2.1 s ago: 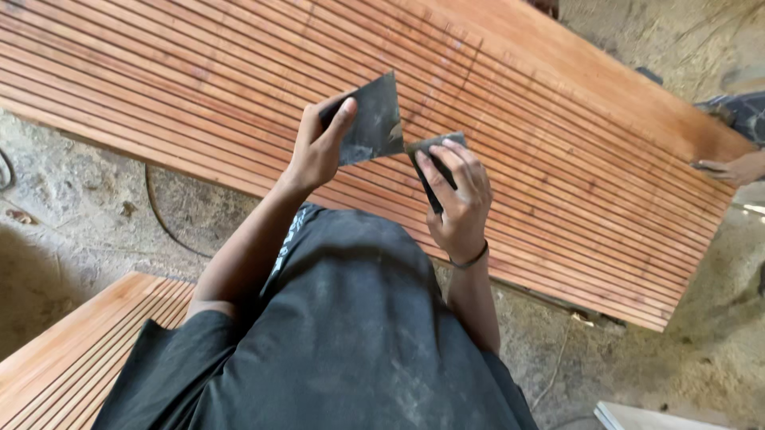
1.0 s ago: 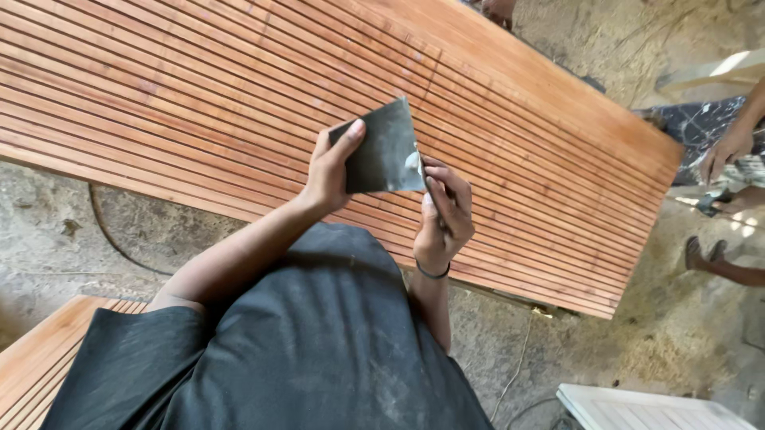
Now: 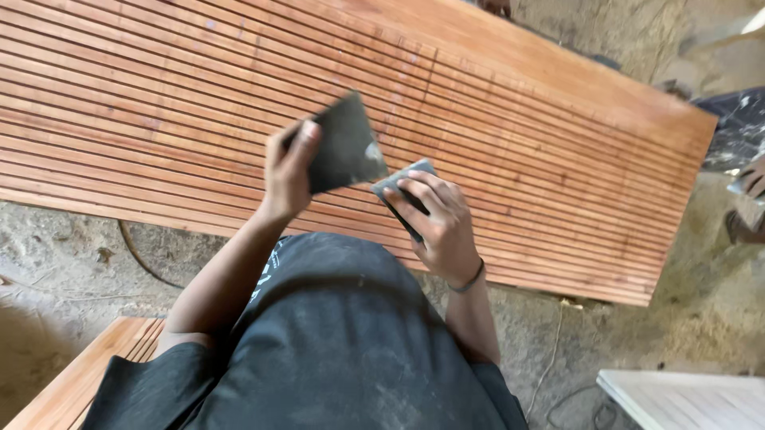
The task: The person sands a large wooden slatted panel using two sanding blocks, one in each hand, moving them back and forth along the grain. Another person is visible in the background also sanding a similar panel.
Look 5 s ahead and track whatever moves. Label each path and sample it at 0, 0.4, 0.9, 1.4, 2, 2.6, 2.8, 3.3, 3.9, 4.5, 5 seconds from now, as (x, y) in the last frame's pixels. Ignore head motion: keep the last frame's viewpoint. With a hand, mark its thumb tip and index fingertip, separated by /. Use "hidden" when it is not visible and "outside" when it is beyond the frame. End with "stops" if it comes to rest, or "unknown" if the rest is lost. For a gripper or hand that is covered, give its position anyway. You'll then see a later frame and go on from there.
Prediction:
wide metal putty scraper: (342, 143) (245, 92) (263, 130) (285, 120) (292, 125) (289, 128) (293, 126) (295, 118) (303, 109) stops
narrow metal putty scraper: (404, 191) (417, 181) (436, 114) (358, 45) (354, 54) (353, 59) (346, 56) (374, 49) (465, 35) (436, 38) (442, 37)
left hand: (316, 119)/(328, 140) (221, 80)/(240, 68) (247, 112)/(272, 108) (271, 106)/(302, 110) (276, 106)/(308, 108) (272, 112)/(305, 115) (277, 111)/(310, 114) (279, 101)/(311, 101) (286, 97)/(311, 94) (289, 93)/(314, 93) (290, 101)/(317, 102)
right hand: (407, 223)/(390, 194) (426, 191)/(415, 173) (436, 112)/(428, 102) (366, 50)/(355, 42) (359, 61)/(343, 54) (353, 61)/(346, 61) (347, 57)/(341, 58) (377, 52)/(377, 49) (466, 38)/(457, 31) (436, 41)/(429, 32) (441, 38)/(437, 38)

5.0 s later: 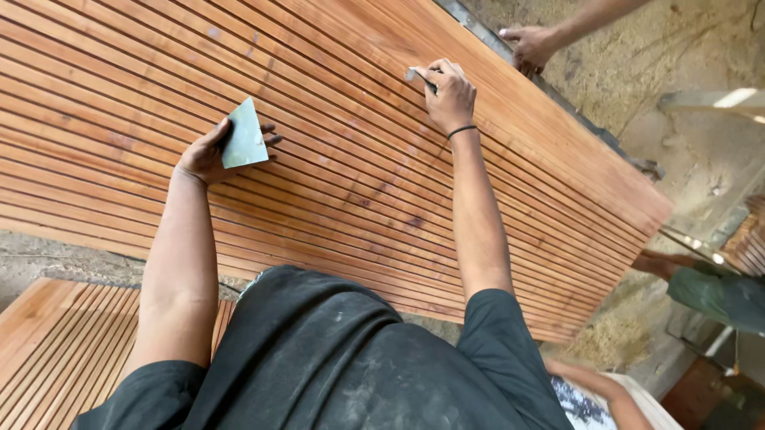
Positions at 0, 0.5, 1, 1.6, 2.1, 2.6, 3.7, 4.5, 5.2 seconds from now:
wide metal putty scraper: (244, 135) (238, 134) (303, 159) (389, 270) (345, 271) (373, 298) (230, 216) (226, 230) (222, 229)
narrow metal putty scraper: (424, 79) (411, 86) (429, 205) (431, 350) (416, 327) (420, 329) (406, 259) (380, 220) (385, 227)
left hand: (225, 120)/(262, 117) (218, 117)/(251, 106) (274, 139)/(297, 129) (368, 253)/(375, 242) (316, 261)/(334, 245) (378, 299)/(377, 277) (218, 201)/(243, 201) (222, 215)/(246, 219) (220, 213)/(244, 214)
right hand: (423, 80)/(418, 77) (412, 80)/(404, 79) (436, 215)/(434, 189) (424, 348)/(425, 349) (418, 333)/(412, 321) (397, 343)/(393, 331) (405, 258)/(404, 245) (370, 229)/(374, 213) (387, 228)/(384, 216)

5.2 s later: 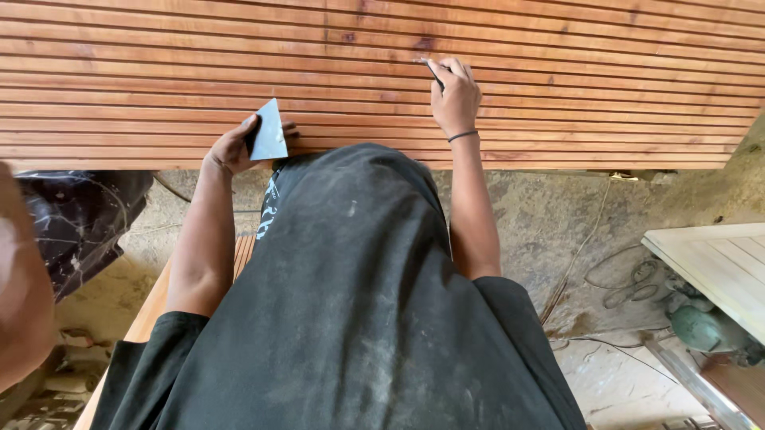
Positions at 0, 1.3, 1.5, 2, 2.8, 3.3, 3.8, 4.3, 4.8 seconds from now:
wide metal putty scraper: (267, 133) (267, 63) (279, 68) (254, 23) (277, 39) (267, 5) (307, 34) (311, 44) (291, 60)
narrow metal putty scraper: (435, 74) (376, 55) (354, 66) (435, 48) (396, 103) (405, 64) (408, 81) (391, 100) (480, 127)
left hand: (254, 112)/(284, 113) (240, 55)/(265, 44) (245, 49)/(270, 37) (213, 11)/(236, 2) outside outside (281, 6)/(299, 29) (261, 5)/outside (269, 31)/(284, 31)
right hand: (438, 74)/(429, 59) (367, 72)/(369, 59) (362, 73)/(345, 45) (452, 51)/(438, 4) (417, 74)/(394, 52) (426, 67)/(413, 37) (392, 109)/(371, 75) (374, 145)/(358, 111) (480, 132)/(482, 111)

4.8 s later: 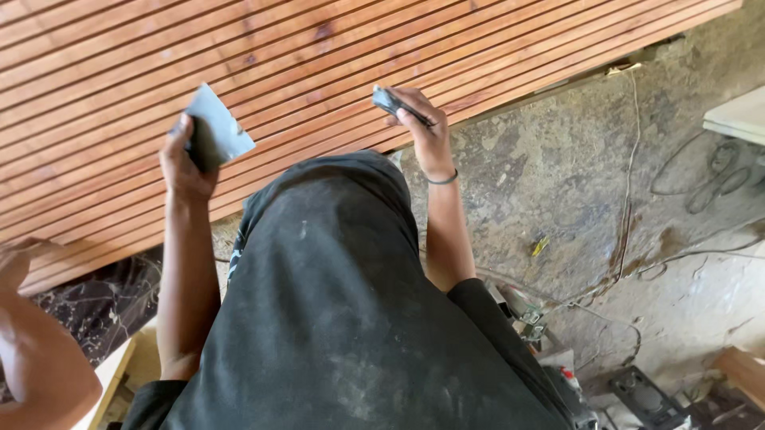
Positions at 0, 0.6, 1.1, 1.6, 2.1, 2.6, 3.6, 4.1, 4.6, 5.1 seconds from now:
wide metal putty scraper: (215, 129) (256, 111) (292, 123) (266, 169) (252, 203) (257, 207) (267, 202) (269, 200) (269, 190) (275, 187)
narrow metal putty scraper: (398, 106) (490, 110) (462, 86) (432, 78) (413, 82) (402, 20) (388, 8) (390, 9) (396, 3) outside
left hand: (183, 115)/(198, 109) (235, 107)/(246, 104) (273, 117)/(284, 105) (247, 170)/(253, 158) (235, 207)/(236, 193) (239, 209)/(241, 195) (248, 204)/(256, 187) (250, 202)/(259, 188) (248, 190)/(255, 177) (256, 186)/(265, 178)
right hand: (401, 111)/(391, 91) (495, 116)/(493, 104) (475, 79)/(462, 66) (442, 66)/(421, 62) (426, 72)/(407, 65) (403, 24)/(385, 13) (387, 32)/(370, 3) (393, 17)/outside (404, 13)/(388, 3) outside

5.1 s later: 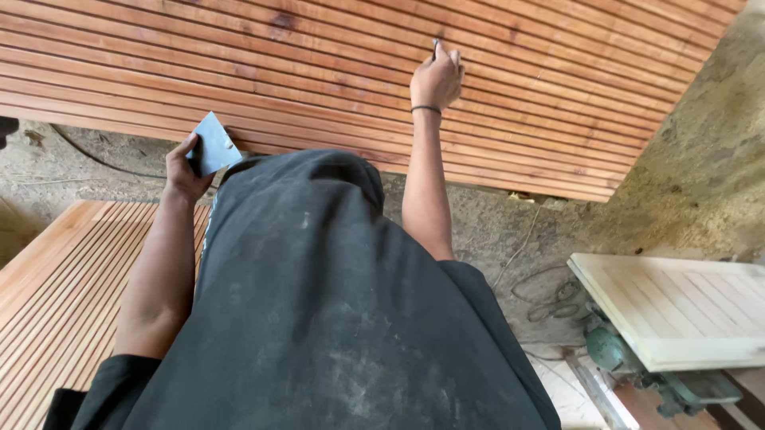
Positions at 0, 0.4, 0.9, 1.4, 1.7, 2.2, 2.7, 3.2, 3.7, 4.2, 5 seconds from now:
wide metal putty scraper: (214, 145) (212, 145) (206, 145) (200, 153) (204, 150) (205, 145) (205, 145) (205, 140) (203, 133) (205, 135) (209, 141)
narrow metal putty scraper: (435, 51) (451, 60) (443, 53) (440, 66) (437, 62) (444, 62) (424, 47) (468, 120) (419, 118) (419, 118) (414, 127)
left hand: (192, 133)/(208, 129) (192, 137)/(216, 128) (185, 138)/(207, 124) (178, 132)/(194, 119) (182, 134)/(196, 124) (182, 131)/(195, 124) (184, 132)/(204, 121) (182, 123)/(196, 113) (179, 125)/(193, 118) (183, 123)/(196, 115) (183, 121)/(195, 109)
right hand: (433, 57)/(437, 43) (450, 67)/(443, 50) (439, 66)/(436, 41) (439, 72)/(425, 56) (439, 67)/(438, 47) (445, 62)/(443, 47) (425, 49)/(416, 37) (469, 120)/(463, 98) (418, 130)/(408, 108) (412, 133)/(406, 108) (415, 126)/(414, 104)

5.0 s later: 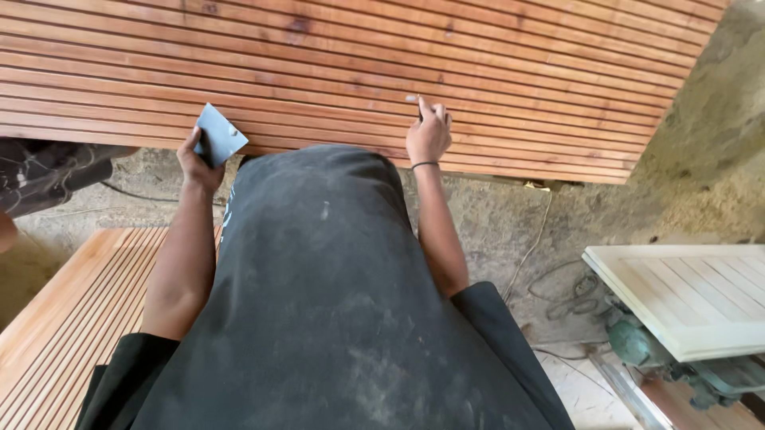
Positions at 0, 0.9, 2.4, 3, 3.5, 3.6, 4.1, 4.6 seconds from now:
wide metal putty scraper: (219, 135) (322, 49) (345, 105) (424, 56) (423, 97) (389, 71) (334, 78) (265, 42)
narrow metal putty scraper: (420, 111) (387, 92) (409, 97) (452, 131) (506, 139) (485, 118) (398, 105) (436, 82)
left hand: (193, 115)/(204, 104) (293, 29)/(314, 29) (341, 94)/(361, 65) (427, 59)/(437, 27) (399, 42)/(434, 30) (362, 32)/(388, 8) (293, 69)/(323, 75) (228, 43)/(255, 82)
right hand: (421, 110)/(419, 88) (394, 106)/(380, 66) (408, 132)/(382, 98) (453, 141)/(425, 116) (498, 136)/(507, 93) (487, 138)/(500, 102) (413, 132)/(383, 122) (433, 116)/(405, 79)

